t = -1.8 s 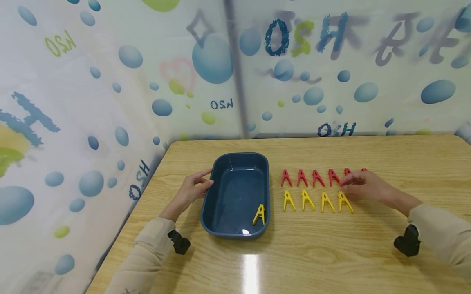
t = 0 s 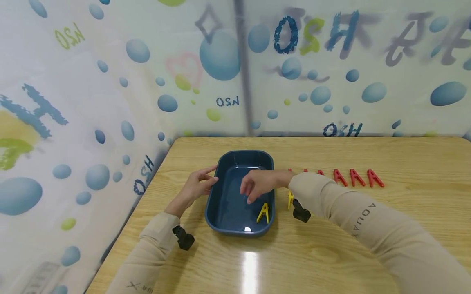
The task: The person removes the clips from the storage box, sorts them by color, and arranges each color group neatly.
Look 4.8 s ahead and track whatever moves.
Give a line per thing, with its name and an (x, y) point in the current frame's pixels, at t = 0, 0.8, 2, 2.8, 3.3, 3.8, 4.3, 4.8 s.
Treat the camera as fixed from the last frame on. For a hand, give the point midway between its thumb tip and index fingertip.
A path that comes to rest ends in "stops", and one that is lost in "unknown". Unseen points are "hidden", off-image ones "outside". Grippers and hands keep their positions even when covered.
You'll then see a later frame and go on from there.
yellow clip: (263, 212) (263, 212) (257, 219) (242, 212) (242, 212) (239, 210) (237, 206) (244, 192)
right hand: (242, 199) (250, 213) (249, 214) (235, 208) (235, 211) (233, 208) (230, 200) (236, 185)

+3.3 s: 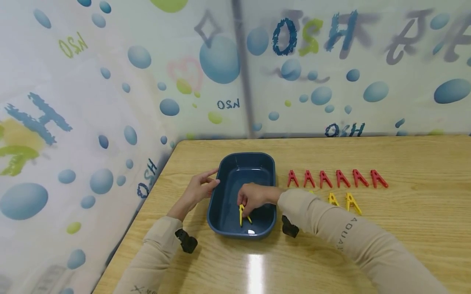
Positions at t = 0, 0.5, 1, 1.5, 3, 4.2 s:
yellow clip: (244, 214) (241, 212) (239, 208) (245, 193) (359, 193) (372, 201)
right hand: (237, 213) (235, 210) (231, 202) (237, 187) (350, 183) (362, 191)

